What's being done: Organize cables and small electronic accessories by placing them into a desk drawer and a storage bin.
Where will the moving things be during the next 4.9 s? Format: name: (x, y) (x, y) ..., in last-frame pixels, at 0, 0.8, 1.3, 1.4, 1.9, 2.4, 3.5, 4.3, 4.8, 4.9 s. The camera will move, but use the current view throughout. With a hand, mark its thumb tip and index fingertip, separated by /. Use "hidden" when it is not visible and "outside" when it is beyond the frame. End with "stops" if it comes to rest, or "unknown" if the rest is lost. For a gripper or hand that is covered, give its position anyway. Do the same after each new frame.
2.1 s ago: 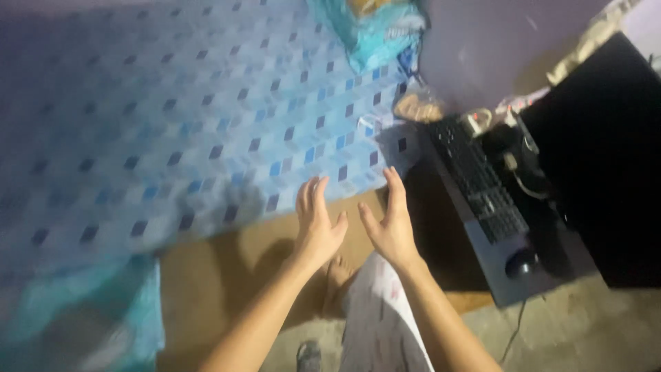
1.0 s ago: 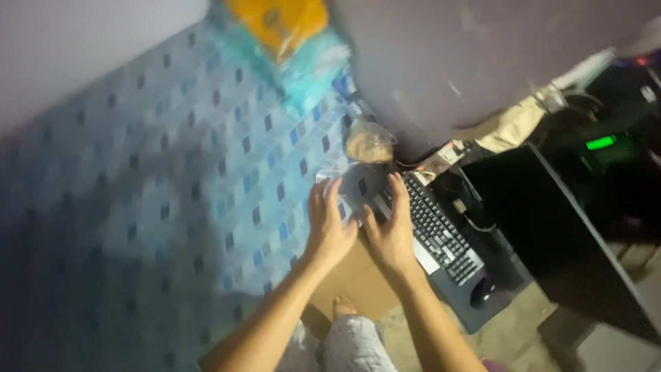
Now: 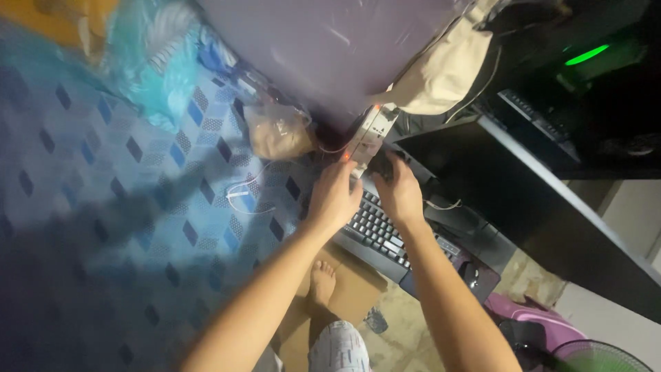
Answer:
pink USB charger block: (366, 150) (369, 151) (370, 150) (370, 149) (362, 142) (266, 204) outside outside (199, 310) (201, 309)
pink charging cable: (246, 189) (246, 189) (246, 189) (246, 189) (250, 185) (280, 181) (108, 361) (148, 319) (188, 306) (183, 307)
left hand: (360, 182)/(354, 163) (361, 161)/(355, 158) (362, 157)/(353, 149) (362, 157)/(354, 154) (341, 167)/(344, 155) (228, 213)/(229, 197) outside outside outside outside
right hand: (377, 176)/(391, 150) (368, 154)/(378, 138) (368, 150)/(379, 137) (367, 151)/(378, 136) (349, 144)/(361, 124) (260, 231)/(254, 184) outside outside (187, 320)/(182, 305) (170, 314)/(171, 300)

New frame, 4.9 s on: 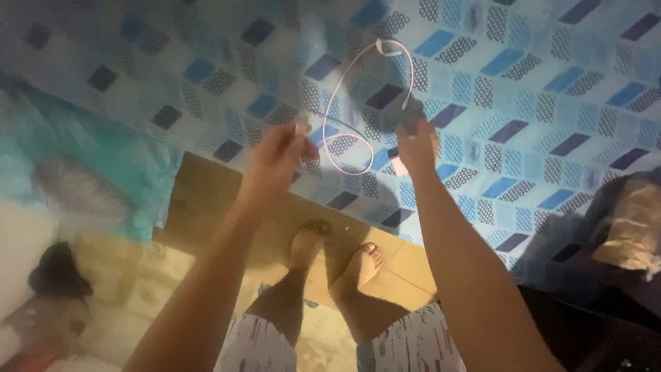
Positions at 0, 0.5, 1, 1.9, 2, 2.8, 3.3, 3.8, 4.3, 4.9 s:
pink charging cable: (351, 112) (352, 130) outside hidden hidden hidden hidden hidden hidden hidden
left hand: (299, 135)/(304, 129) (331, 158)/(341, 143) unknown
right hand: (397, 128)/(413, 124) (393, 109)/(396, 105) unknown

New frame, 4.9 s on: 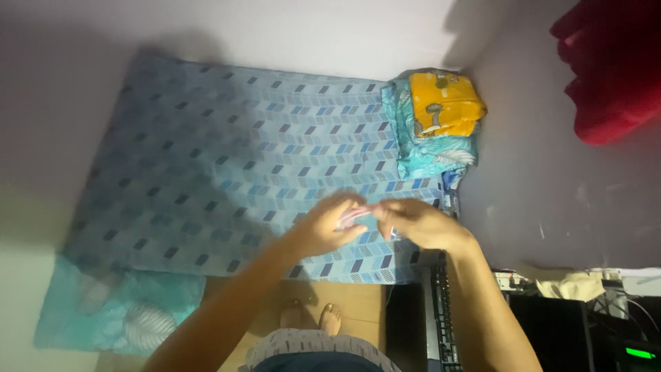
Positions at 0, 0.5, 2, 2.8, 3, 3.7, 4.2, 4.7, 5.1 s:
pink charging cable: (359, 214) (367, 206) (367, 285) outside outside outside outside outside outside
left hand: (362, 232)/(362, 213) (374, 215)/(377, 200) (339, 292)/(359, 275) outside outside outside outside outside outside
right hand: (372, 215)/(366, 227) (382, 193)/(370, 207) (355, 274)/(344, 262) outside outside outside outside outside outside

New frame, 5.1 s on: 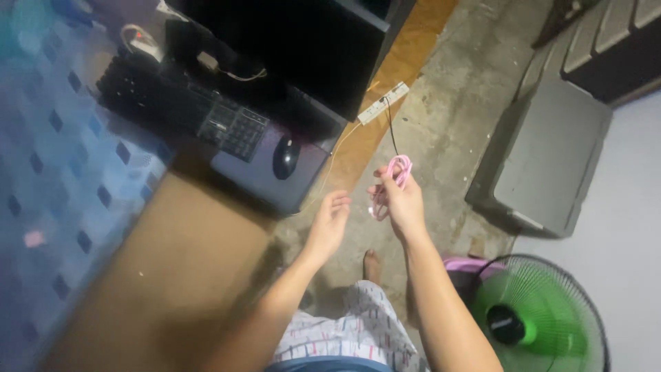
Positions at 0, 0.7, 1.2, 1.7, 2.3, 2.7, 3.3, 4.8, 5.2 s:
pink charging cable: (393, 181) (356, 173) (326, 174) (325, 177) (364, 170) (399, 163) hidden hidden hidden
left hand: (345, 206)/(343, 192) (322, 192)/(324, 188) (299, 192)/(303, 188) (315, 189)/(313, 186) (340, 222)/(342, 215) (355, 221)/(361, 218) (356, 213)/(363, 209) (303, 219)/(306, 211) (242, 266)/(224, 257)
right hand: (386, 175)/(382, 171) (348, 168)/(348, 169) (320, 170)/(317, 165) (320, 175)/(317, 170) (355, 186)/(352, 188) (393, 158)/(391, 158) (320, 190)/(323, 182) (327, 184)/(336, 168) (256, 241)/(255, 207)

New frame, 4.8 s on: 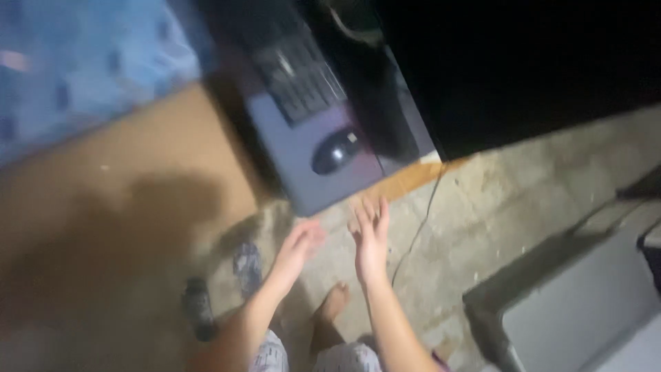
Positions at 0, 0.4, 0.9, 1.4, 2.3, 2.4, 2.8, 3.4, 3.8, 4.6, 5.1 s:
pink USB charger block: (13, 61) (13, 61) (13, 61) (13, 61) (13, 66) outside (33, 93) (258, 167) (344, 232) (331, 220) (335, 227)
left hand: (308, 232)/(316, 224) (204, 249)/(191, 224) (58, 255)/(14, 241) outside (16, 77)/(12, 80) outside/(6, 73) (40, 98)/(54, 101) (259, 178)/(262, 163) (347, 242)/(343, 224) (336, 226)/(328, 212) (340, 234)/(335, 220)
right hand: (364, 214)/(382, 200) (241, 238)/(268, 192) (66, 245)/(72, 184) outside (15, 81)/(17, 59) (9, 81)/(5, 56) (41, 112)/(46, 81) (258, 198)/(277, 166) (368, 239)/(361, 228) (358, 183)/(340, 175) (356, 185)/(340, 179)

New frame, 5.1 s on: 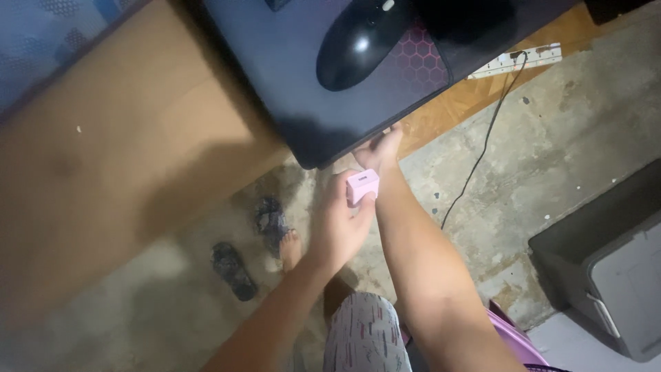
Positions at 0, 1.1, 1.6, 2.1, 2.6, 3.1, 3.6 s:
pink USB charger block: (362, 186) (417, 157) (416, 161) (414, 165) hidden hidden hidden
dark desk drawer: hidden (460, 141) (460, 141) (460, 141) (444, 107) hidden hidden
left hand: (372, 195)/(361, 173) (414, 169)/(406, 144) (396, 189)/(396, 170) (440, 244)/(431, 218) (406, 189)/(391, 143) (385, 177)/(369, 137) (299, 156)/(274, 89)
right hand: (390, 117)/(366, 110) (426, 168)/(425, 144) (408, 165)/(407, 160) (480, 183)/(495, 165) (476, 118)/(441, 112) (477, 83)/(435, 70) (397, 61)/outside

